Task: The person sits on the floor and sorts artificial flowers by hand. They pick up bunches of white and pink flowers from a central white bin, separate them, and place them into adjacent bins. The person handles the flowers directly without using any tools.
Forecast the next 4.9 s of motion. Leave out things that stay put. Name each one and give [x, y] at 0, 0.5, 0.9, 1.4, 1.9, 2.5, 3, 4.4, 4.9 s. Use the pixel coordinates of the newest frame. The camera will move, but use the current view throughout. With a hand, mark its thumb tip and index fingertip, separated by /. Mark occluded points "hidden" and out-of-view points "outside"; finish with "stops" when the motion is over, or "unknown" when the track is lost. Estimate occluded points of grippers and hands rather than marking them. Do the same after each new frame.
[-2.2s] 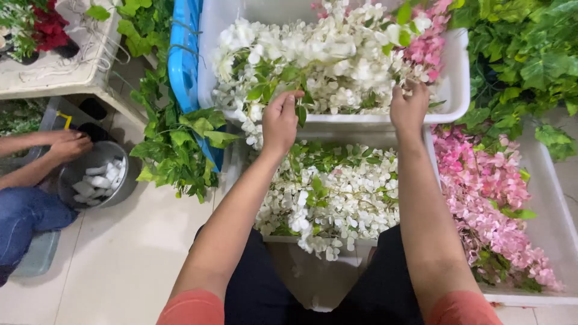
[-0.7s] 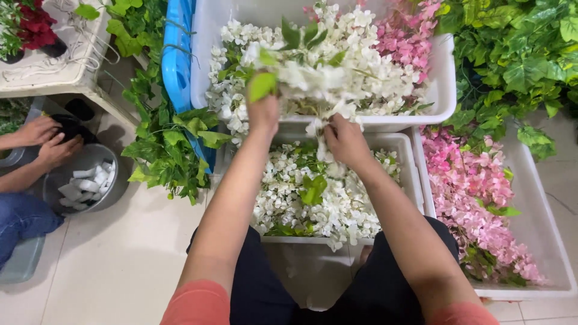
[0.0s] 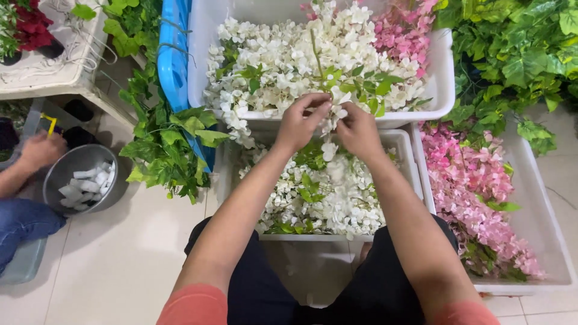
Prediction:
white flower sprig with green leaves: [332, 126] [330, 129] [354, 158] [343, 154] [331, 156] [307, 155] [313, 156] [338, 157] [315, 128]
left hand: [332, 106]/[331, 98] [309, 100]/[310, 99] [303, 137]/[308, 134] [344, 133]/[341, 111] [329, 120]/[334, 119] [299, 99]/[310, 111] [316, 105]/[317, 117] [348, 154]/[348, 145] [305, 120]/[309, 116]
right hand: [341, 122]/[335, 112] [345, 111]/[345, 107] [393, 86]/[390, 86] [373, 85]/[366, 89] [331, 111]/[336, 93] [351, 103]/[360, 85] [332, 121]/[325, 117] [406, 92]/[397, 91] [389, 103]/[390, 128]

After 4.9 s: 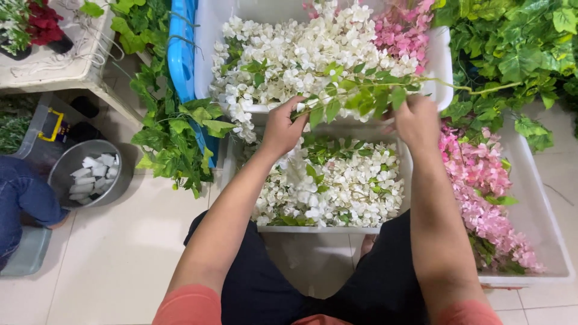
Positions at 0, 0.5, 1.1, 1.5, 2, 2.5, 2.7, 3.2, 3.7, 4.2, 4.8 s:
white flower sprig with green leaves: [316, 117] [313, 117] [317, 115] [289, 113] [277, 108] [412, 71] [350, 75] [324, 168] [327, 161] [320, 151] [320, 139]
left hand: [306, 109]/[311, 106] [308, 113]/[313, 110] [297, 110]/[302, 93] [271, 94]/[296, 84] [249, 91]/[264, 80] [313, 131]/[313, 108] [331, 156]/[339, 147] [319, 147]/[338, 134] [307, 149]/[322, 140] [306, 200]/[314, 160] [307, 163]/[293, 144]
right hand: [387, 93]/[388, 118] [372, 115]/[379, 97] [372, 115]/[373, 118] [302, 152]/[326, 109] [317, 143]/[308, 137] [396, 82]/[403, 88] [362, 105]/[364, 113] [335, 166]/[333, 137] [364, 154]/[361, 144] [344, 172]/[342, 161] [331, 161]/[337, 145]

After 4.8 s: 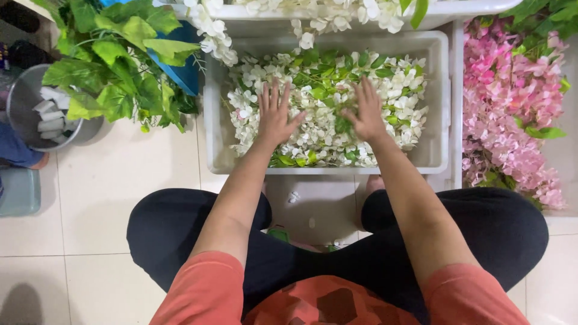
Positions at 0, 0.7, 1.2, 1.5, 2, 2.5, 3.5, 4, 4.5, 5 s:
white flower sprig with green leaves: [325, 79] [317, 75] [342, 93] stops
large bunch of white flowers: [312, 9] [312, 9] [312, 9] [312, 9] outside outside outside stops
left hand: [308, 109]/[289, 81] [290, 124]/[296, 89] [289, 120]/[298, 85] [327, 84]/[332, 62] [363, 11]/outside outside outside outside outside outside
right hand: [340, 108]/[350, 81] [325, 132]/[332, 91] [324, 129]/[335, 90] [391, 47]/[382, 49] [381, 7]/outside outside outside outside outside outside

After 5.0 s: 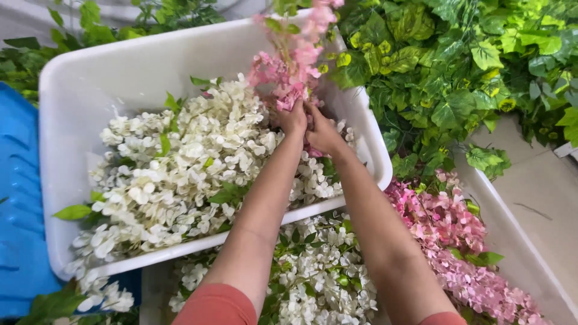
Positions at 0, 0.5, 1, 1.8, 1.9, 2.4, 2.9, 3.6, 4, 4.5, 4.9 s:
pink flower sprig with long stem: hidden hidden [187, 170] [182, 178] [181, 182] [189, 232] [203, 256] [249, 259] [250, 246] [274, 237] [279, 235]
bunch of pink flowers: [294, 63] [265, 56] [258, 154] [249, 174] [251, 177] [211, 235] [195, 269] stops
left hand: [302, 100]/[286, 104] [300, 73]/[284, 71] [251, 168]/[243, 172] [220, 207]/[215, 194] [216, 200]/[212, 193] [152, 267]/[155, 264] [171, 288]/[158, 286] outside/[207, 283] [189, 297]/[183, 257] [190, 287]/[190, 274] [190, 281]/[193, 268]
right hand: [311, 134]/[304, 103] [307, 137]/[304, 89] [291, 188]/[282, 168] [258, 221]/[257, 204] [262, 215]/[262, 200] [245, 233]/[244, 187] [286, 238]/[288, 221] [326, 221]/[320, 228] [358, 210]/[352, 229] [399, 185]/[402, 202] [413, 190]/[414, 199]

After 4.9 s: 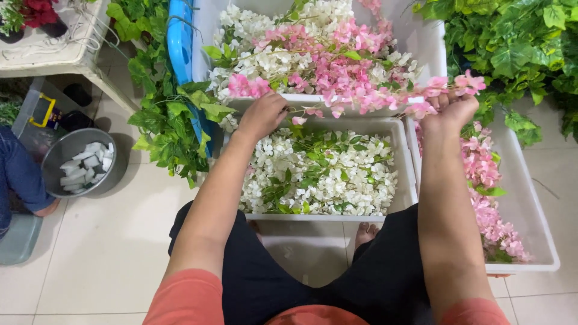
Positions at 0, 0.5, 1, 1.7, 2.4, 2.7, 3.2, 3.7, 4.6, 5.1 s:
pink flower sprig with long stem: [357, 97] [348, 75] [339, 138] [302, 157] [308, 156] [317, 157] [321, 157] [327, 153] [325, 130] [314, 136]
left hand: [286, 111]/[289, 105] [301, 103]/[304, 100] [334, 146]/[330, 151] [299, 107]/[297, 100] [319, 117]/[329, 109] [330, 127]/[329, 111] [318, 111]/[323, 106] [310, 110]/[313, 115] [327, 119]/[327, 117] [313, 119]/[318, 112]
right hand: [463, 91]/[463, 93] [400, 132]/[410, 128] [335, 116]/[327, 116] [305, 146]/[308, 142] [333, 106]/[325, 98] [360, 84]/[345, 90] [362, 80]/[346, 82] [357, 92]/[346, 104] [391, 73]/[373, 72] [333, 127]/[330, 91]

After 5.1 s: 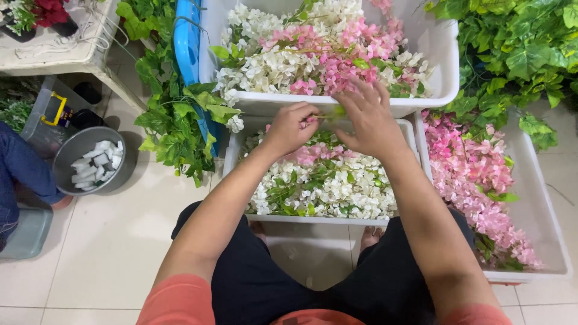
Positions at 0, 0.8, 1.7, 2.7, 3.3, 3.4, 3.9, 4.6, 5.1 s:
pink flower sprig with long stem: [318, 140] [294, 97] [377, 79] [353, 125] [392, 102] [414, 100] [542, 137] [520, 190] [465, 199]
left hand: [317, 123]/[322, 116] [275, 76]/[292, 69] [344, 133]/[343, 142] [314, 128]/[321, 124] [355, 106]/[364, 95] [378, 100]/[385, 90] [488, 116]/[495, 111] [511, 155]/[509, 154] [437, 187]/[445, 180]
right hand: [337, 131]/[334, 96] [304, 144]/[321, 108] [373, 82]/[376, 84] [364, 128]/[363, 122] [431, 130]/[423, 107] [455, 129]/[446, 108] [571, 168]/[575, 147] [519, 207]/[521, 194] [453, 212]/[453, 212]

